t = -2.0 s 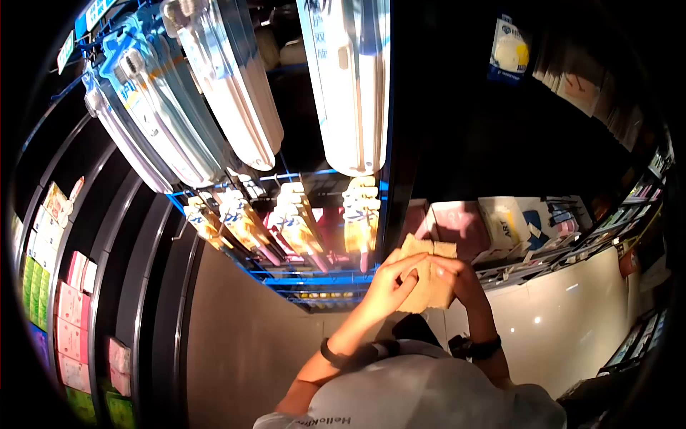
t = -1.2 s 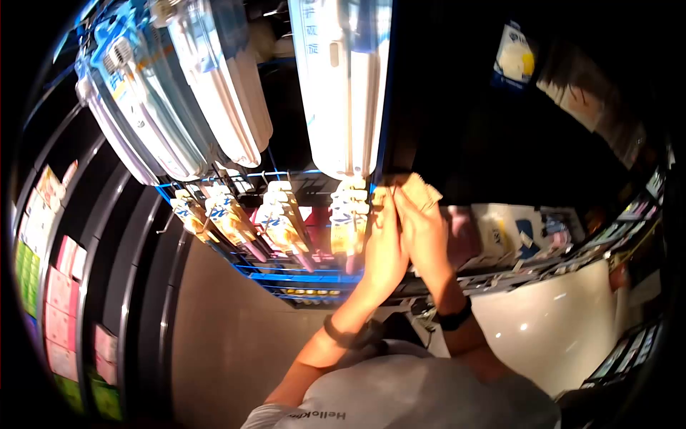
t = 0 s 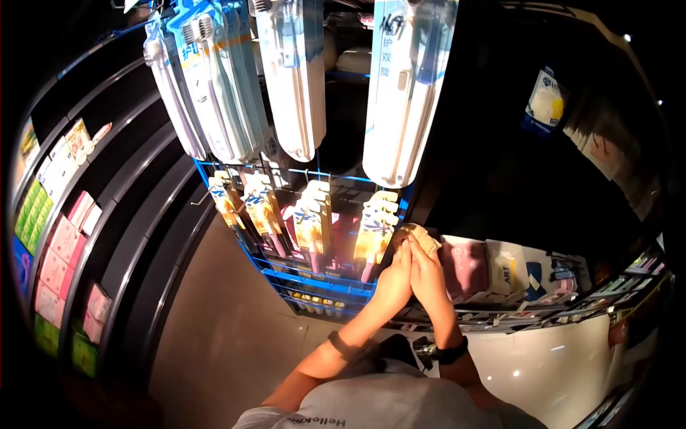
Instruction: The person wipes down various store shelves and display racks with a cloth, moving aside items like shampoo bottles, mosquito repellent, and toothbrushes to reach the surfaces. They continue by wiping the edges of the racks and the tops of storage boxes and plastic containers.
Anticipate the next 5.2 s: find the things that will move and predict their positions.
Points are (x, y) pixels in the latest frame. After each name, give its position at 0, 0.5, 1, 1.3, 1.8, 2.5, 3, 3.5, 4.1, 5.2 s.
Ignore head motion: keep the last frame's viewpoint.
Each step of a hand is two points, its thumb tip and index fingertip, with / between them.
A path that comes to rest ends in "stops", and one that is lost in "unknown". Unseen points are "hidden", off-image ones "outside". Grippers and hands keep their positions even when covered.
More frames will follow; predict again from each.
tan cleaning cloth: (418, 239) (426, 229) (420, 242) (416, 242) (421, 228) (436, 192) (426, 209) (423, 202) (425, 199) (397, 239)
left hand: (413, 265)/(404, 236) (416, 253)/(410, 220) (405, 270)/(402, 239) (400, 269)/(401, 237) (417, 251)/(404, 225) (427, 226)/(424, 197) (415, 232)/(400, 209) (421, 225)/(407, 194) (427, 227)/(402, 192) (393, 262)/(377, 245)
right hand: (416, 256)/(411, 231) (424, 244)/(422, 217) (414, 256)/(409, 231) (410, 252)/(407, 223) (422, 245)/(418, 222) (439, 198)/(441, 169) (426, 213)/(426, 190) (428, 191)/(425, 178) (435, 195)/(430, 178) (404, 245)/(405, 227)

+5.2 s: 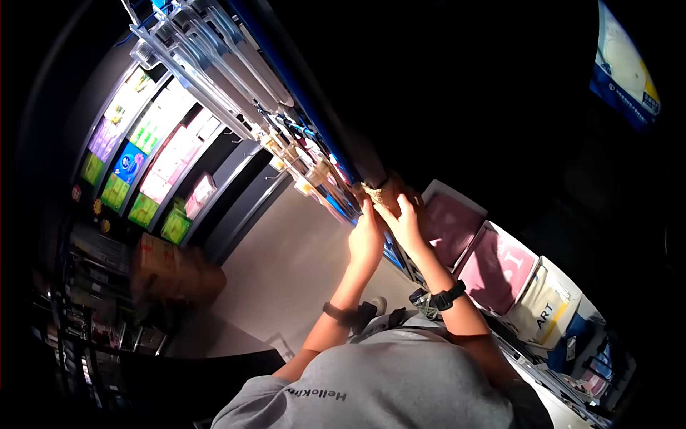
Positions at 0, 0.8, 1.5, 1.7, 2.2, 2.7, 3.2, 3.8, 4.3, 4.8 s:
tan cleaning cloth: (383, 196) (381, 193) (387, 205) (391, 213) (382, 190) (380, 194) (378, 195) (388, 211) (352, 143) (373, 196)
left hand: (376, 218)/(362, 195) (368, 219)/(360, 190) (375, 227)/(366, 201) (382, 236)/(370, 209) (371, 214)/(364, 190) (370, 215)/(361, 188) (373, 217)/(358, 187) (380, 233)/(368, 205) (361, 173)/(334, 147) (384, 219)/(379, 207)
right hand: (380, 204)/(393, 186) (393, 202)/(396, 198) (402, 209)/(400, 200) (405, 216)/(405, 207) (393, 202)/(387, 181) (391, 207)/(387, 189) (392, 206)/(389, 187) (404, 216)/(405, 211) (368, 164)/(360, 133) (379, 206)/(369, 190)

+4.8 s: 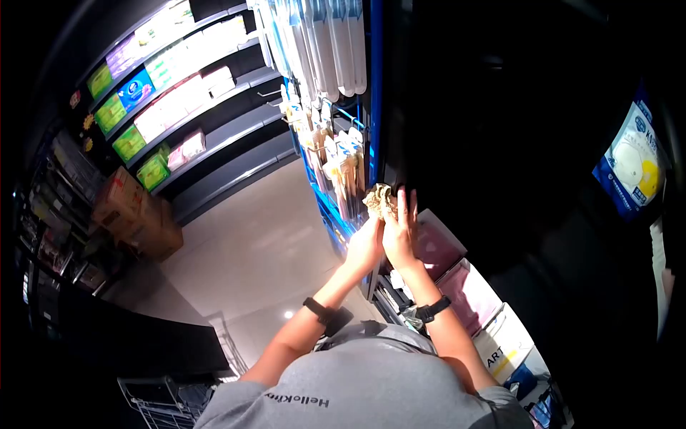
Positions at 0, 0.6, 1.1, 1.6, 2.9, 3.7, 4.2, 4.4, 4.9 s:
tan cleaning cloth: (382, 202) (396, 182) (428, 194) (554, 162) (560, 171) (511, 128) (561, 174) (561, 190) outside
left hand: (384, 226)/(382, 214) (393, 208)/(393, 181) (426, 213)/(431, 198) (534, 173)/(536, 168) (544, 176)/(550, 167) (507, 117)/(504, 95) (539, 178)/(553, 158) (546, 181)/(564, 162) (534, 29)/outside
right hand: (385, 212)/(382, 195) (399, 196)/(407, 178) (431, 208)/(430, 202) (555, 182)/(559, 165) (571, 190)/(574, 185) (521, 123)/(525, 125) (575, 190)/(578, 187) (566, 204)/(568, 198) unknown

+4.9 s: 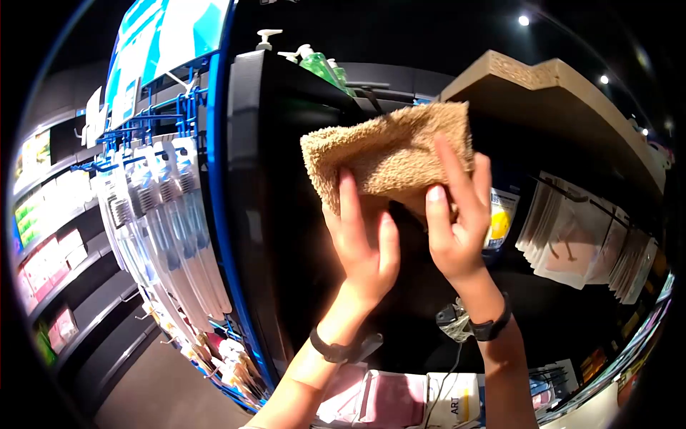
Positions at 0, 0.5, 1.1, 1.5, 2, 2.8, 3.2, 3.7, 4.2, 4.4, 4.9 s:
tan cleaning cloth: (388, 157) (363, 143) (367, 106) (385, 130) (383, 150) (401, 239) (378, 235) (426, 189) (423, 182) (399, 185) (389, 229)
left hand: (380, 211)/(339, 169) (369, 183)/(343, 149) (403, 141)/(364, 99) (382, 139)/(376, 125) (378, 151)/(378, 146) (394, 252)/(391, 233) (372, 249)/(369, 227) (413, 202)/(417, 178) (413, 194)/(408, 165) (397, 202)/(382, 173) (388, 246)/(377, 218)
right hand: (435, 185)/(437, 134) (386, 163)/(379, 140) (368, 132)/(375, 88) (379, 141)/(383, 108) (378, 145)/(383, 131) (414, 212)/(410, 209) (391, 240)/(380, 216) (438, 202)/(438, 196) (439, 190)/(436, 177) (408, 188)/(406, 188) (403, 237)/(396, 212)

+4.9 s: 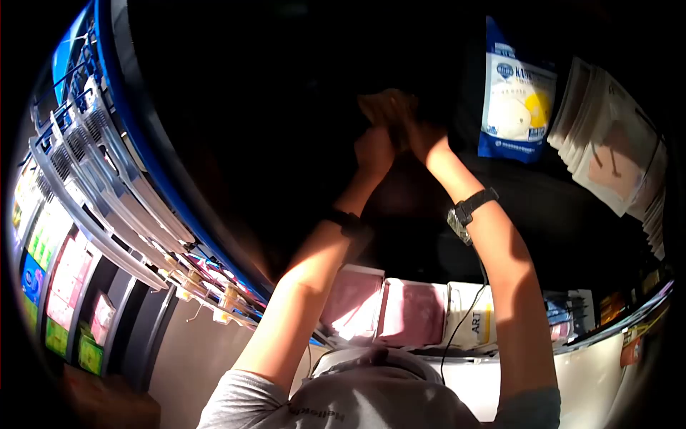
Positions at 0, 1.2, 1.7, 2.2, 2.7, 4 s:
tan cleaning cloth: (390, 113) (401, 110) (426, 102) (452, 108) (408, 111) (370, 149)
left hand: (391, 133)/(373, 101) (407, 137)/(382, 95) (417, 123)/(405, 87) (435, 127)/(442, 92) (401, 136)/(388, 96) (362, 146)/(347, 129)
right hand: (408, 122)/(396, 92) (408, 123)/(412, 108) (428, 125)/(430, 106) (460, 129)/(465, 109) (426, 128)/(423, 99) (358, 146)/(352, 140)

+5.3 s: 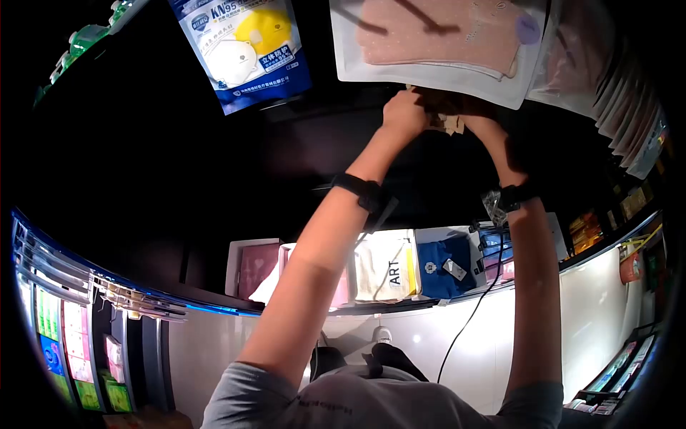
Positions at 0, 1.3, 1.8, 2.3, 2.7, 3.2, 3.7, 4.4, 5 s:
tan cleaning cloth: (444, 112) (290, 114) (417, 102) (340, 98) (254, 112) (378, 97) (393, 91) (292, 140) (360, 168)
left hand: (428, 110)/(421, 97) (287, 123)/(274, 102) (396, 94)/(400, 73) (330, 106)/(330, 86) (252, 118)/(248, 103) (376, 104)/(372, 80) (373, 96)/(376, 77) (283, 165)/(278, 139) (354, 197)/(350, 175)
right hand: (447, 95)/(454, 81) (308, 107)/(307, 101) (425, 101)/(428, 78) (350, 90)/(353, 86) (263, 108)/(262, 103) (391, 98)/(389, 80) (402, 107)/(400, 78) (306, 150)/(290, 137) (370, 183)/(359, 173)

